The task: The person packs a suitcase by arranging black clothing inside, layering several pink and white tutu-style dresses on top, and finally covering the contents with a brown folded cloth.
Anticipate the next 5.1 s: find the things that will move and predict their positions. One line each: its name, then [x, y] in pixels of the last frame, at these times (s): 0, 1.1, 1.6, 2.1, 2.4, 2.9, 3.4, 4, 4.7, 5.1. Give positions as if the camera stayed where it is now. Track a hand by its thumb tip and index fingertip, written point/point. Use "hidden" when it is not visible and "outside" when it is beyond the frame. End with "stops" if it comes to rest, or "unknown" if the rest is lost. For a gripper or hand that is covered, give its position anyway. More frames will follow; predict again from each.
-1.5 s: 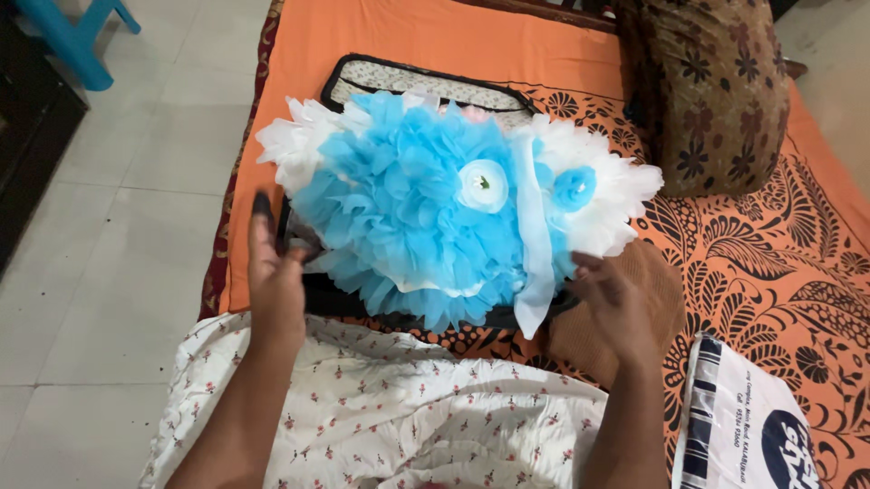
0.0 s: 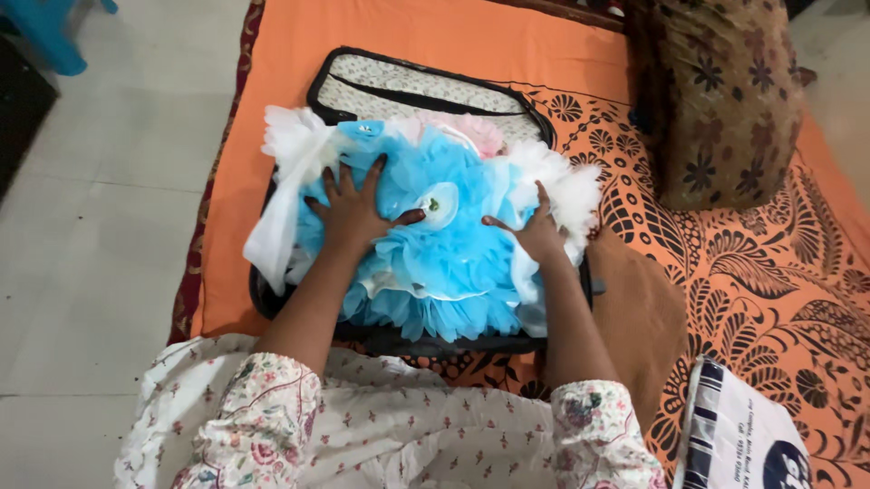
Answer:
blue and white tutu dress: [432, 224] [429, 232] [427, 213] [431, 211] [439, 215] [429, 216] [440, 231] [437, 246] [419, 253] [418, 369]
brown folded knit cloth: [632, 315] [632, 315] [632, 315] [632, 315] [632, 315] [632, 315] [632, 315] [618, 312] [627, 304] [689, 361]
left hand: [423, 219]/[378, 156] [425, 294]/[414, 204] [396, 297]/[397, 252] [404, 305]/[399, 221] [313, 233]/[278, 189] [361, 266]/[321, 261] [352, 290]/[312, 284] [412, 356]/[416, 315] [397, 346]/[403, 314] [425, 367]/[430, 329]
right hand: [487, 227]/[545, 186] [545, 287]/[568, 231] [512, 291]/[511, 252] [534, 298]/[546, 255] [599, 268]/[602, 250] [542, 282]/[553, 249] [563, 278]/[573, 254] [585, 368]/[575, 345] [631, 338]/[644, 311] [809, 352]/[791, 351]

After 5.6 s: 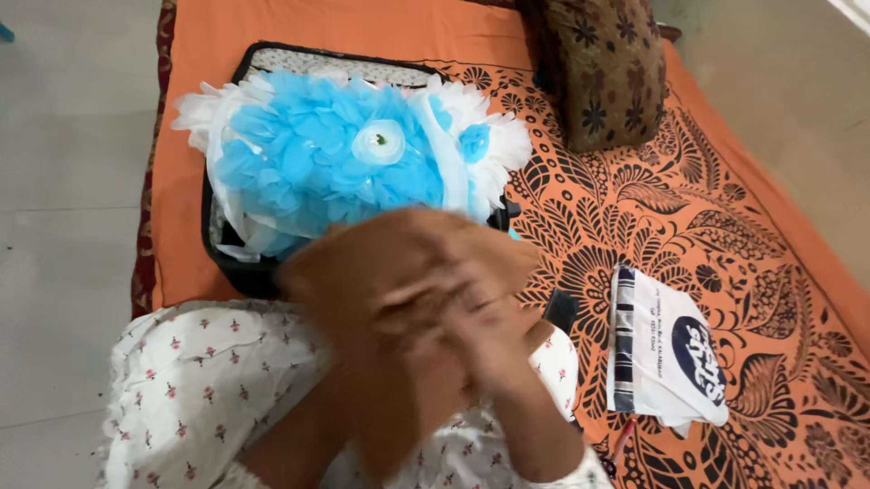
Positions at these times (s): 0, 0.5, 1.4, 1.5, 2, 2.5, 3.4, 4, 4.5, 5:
blue and white tutu dress: [347, 156] [347, 156] [347, 156] [347, 156] [347, 156] [347, 156] [366, 240] [377, 253] stops
brown folded knit cloth: [401, 319] [338, 384] [354, 283] [344, 181] [357, 166] [361, 157] [346, 156] [373, 147] [342, 163] [336, 164]
left hand: [404, 258]/[428, 246] [292, 278]/[309, 252] [231, 307]/[238, 279] [189, 217]/[189, 176] [274, 157]/[258, 116] [269, 142]/[248, 117] [258, 201]/[279, 210] [355, 127]/[345, 118] [348, 190]/[327, 158] [348, 197]/[324, 159]
right hand: [437, 302]/[432, 282] [440, 340]/[450, 285] [489, 248]/[482, 244] [518, 165]/[518, 149] [441, 145]/[457, 149] [438, 140]/[473, 116] [405, 176]/[394, 145] [385, 183]/[393, 144] [370, 181]/[382, 152] [379, 191]/[386, 161]

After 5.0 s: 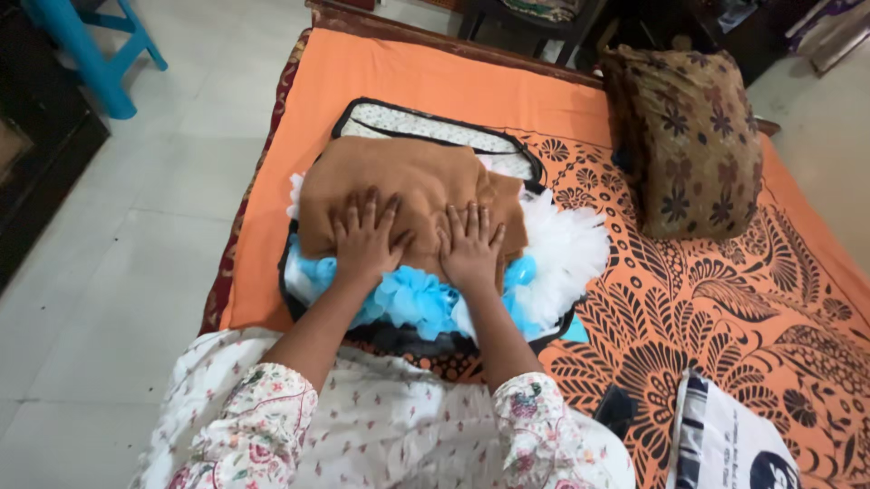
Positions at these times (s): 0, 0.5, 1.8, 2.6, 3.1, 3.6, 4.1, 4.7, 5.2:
blue and white tutu dress: [421, 299] [421, 299] [427, 280] [426, 283] [428, 280] [445, 293] [436, 304] [443, 306] [455, 295]
brown folded knit cloth: [405, 201] [415, 199] [426, 189] [426, 189] [426, 189] [412, 189] stops
left hand: [410, 234]/[394, 194] [388, 248]/[383, 222] [342, 159]/[317, 140] [332, 196]/[328, 215] [427, 175]/[405, 138] [464, 263]/[466, 198] [474, 281]/[463, 206] [451, 296]/[462, 209] [454, 296]/[462, 209]
right hand: [440, 231]/[452, 204] [486, 225]/[490, 219] [502, 279]/[516, 254] [509, 286]/[512, 262] [498, 287]/[495, 261] [517, 281]/[514, 268] [462, 318]/[466, 316] [490, 309]/[489, 304] [525, 235]/[573, 218]

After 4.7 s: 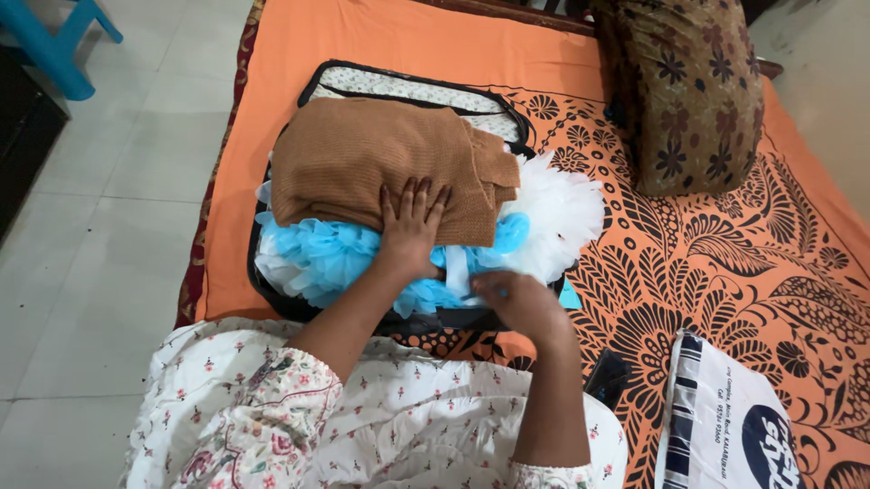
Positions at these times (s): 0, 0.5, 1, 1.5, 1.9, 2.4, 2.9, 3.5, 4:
blue and white tutu dress: [428, 289] [441, 276] [437, 282] [438, 276] [430, 283] [428, 286] [418, 272] [411, 265] [412, 257]
left hand: [438, 276]/[444, 185] [441, 277]/[444, 185] [441, 275]/[446, 187] [433, 273]/[445, 190] [433, 272]/[441, 189] [435, 280]/[438, 193] [444, 262]/[442, 186] [373, 260]/[394, 219] [391, 231]/[370, 189]
right hand: [478, 289]/[477, 283] [513, 207]/[563, 186] [495, 229]/[505, 205] [502, 239]/[494, 218] [521, 246]/[536, 217] [472, 296]/[478, 269] [481, 274]/[486, 258] [485, 277]/[488, 259] [496, 223]/[508, 229]

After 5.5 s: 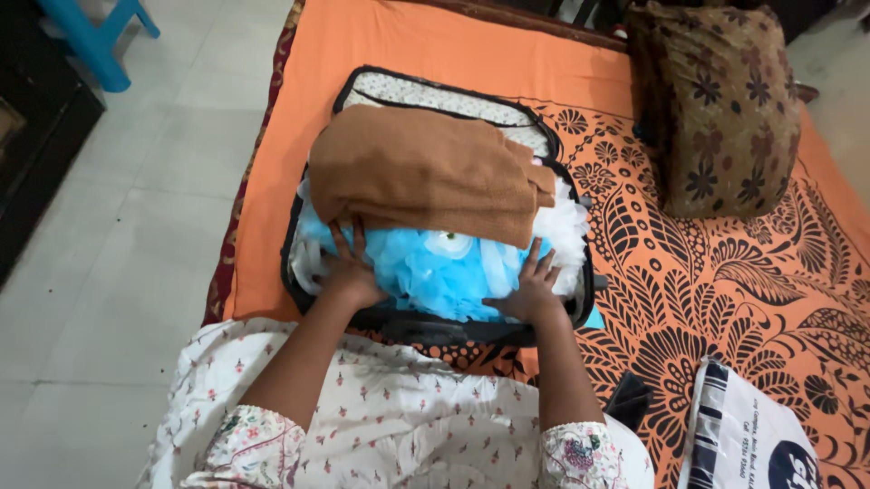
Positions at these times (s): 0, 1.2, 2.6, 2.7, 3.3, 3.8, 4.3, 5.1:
blue and white tutu dress: [435, 265] [433, 262] [440, 263] [443, 264] [462, 291] stops
brown folded knit cloth: [428, 173] [428, 173] [431, 168] [432, 169] [452, 188] [442, 230] [453, 198] [435, 194]
left hand: [396, 294]/[380, 234] [447, 311]/[418, 319] [335, 204]/[315, 161] [330, 190]/[321, 155] [487, 236]/[459, 205] [463, 356]/[464, 339] [393, 247]/[355, 212] [344, 231]/[333, 209]
right hand: [483, 307]/[533, 245] [433, 339]/[460, 289] [489, 293]/[496, 272] [492, 289]/[501, 268] [542, 244]/[485, 263] [509, 241]/[493, 230] [484, 236]/[470, 220] [384, 213]/[402, 157]

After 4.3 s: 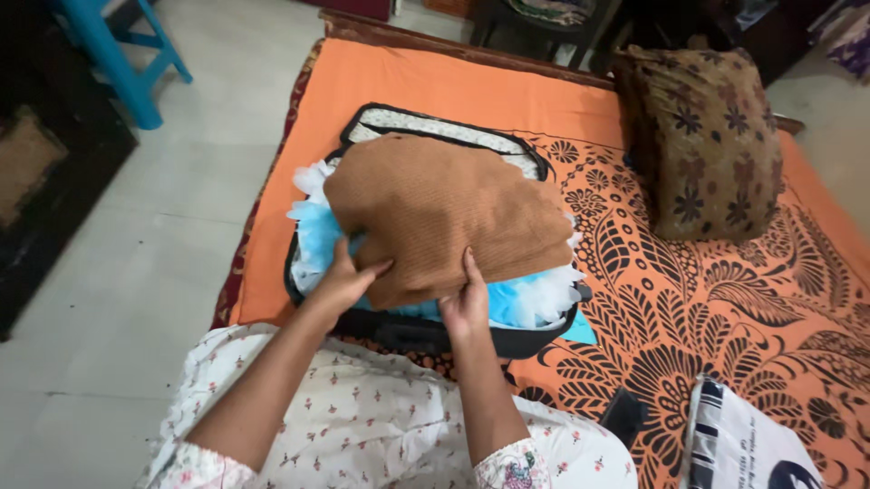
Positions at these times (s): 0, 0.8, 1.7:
left hand: [386, 262]/[352, 231] [342, 249]/[333, 230] [362, 156]/[333, 138]
right hand: [471, 253]/[459, 239] [378, 230]/[395, 180] [377, 245]/[394, 200]

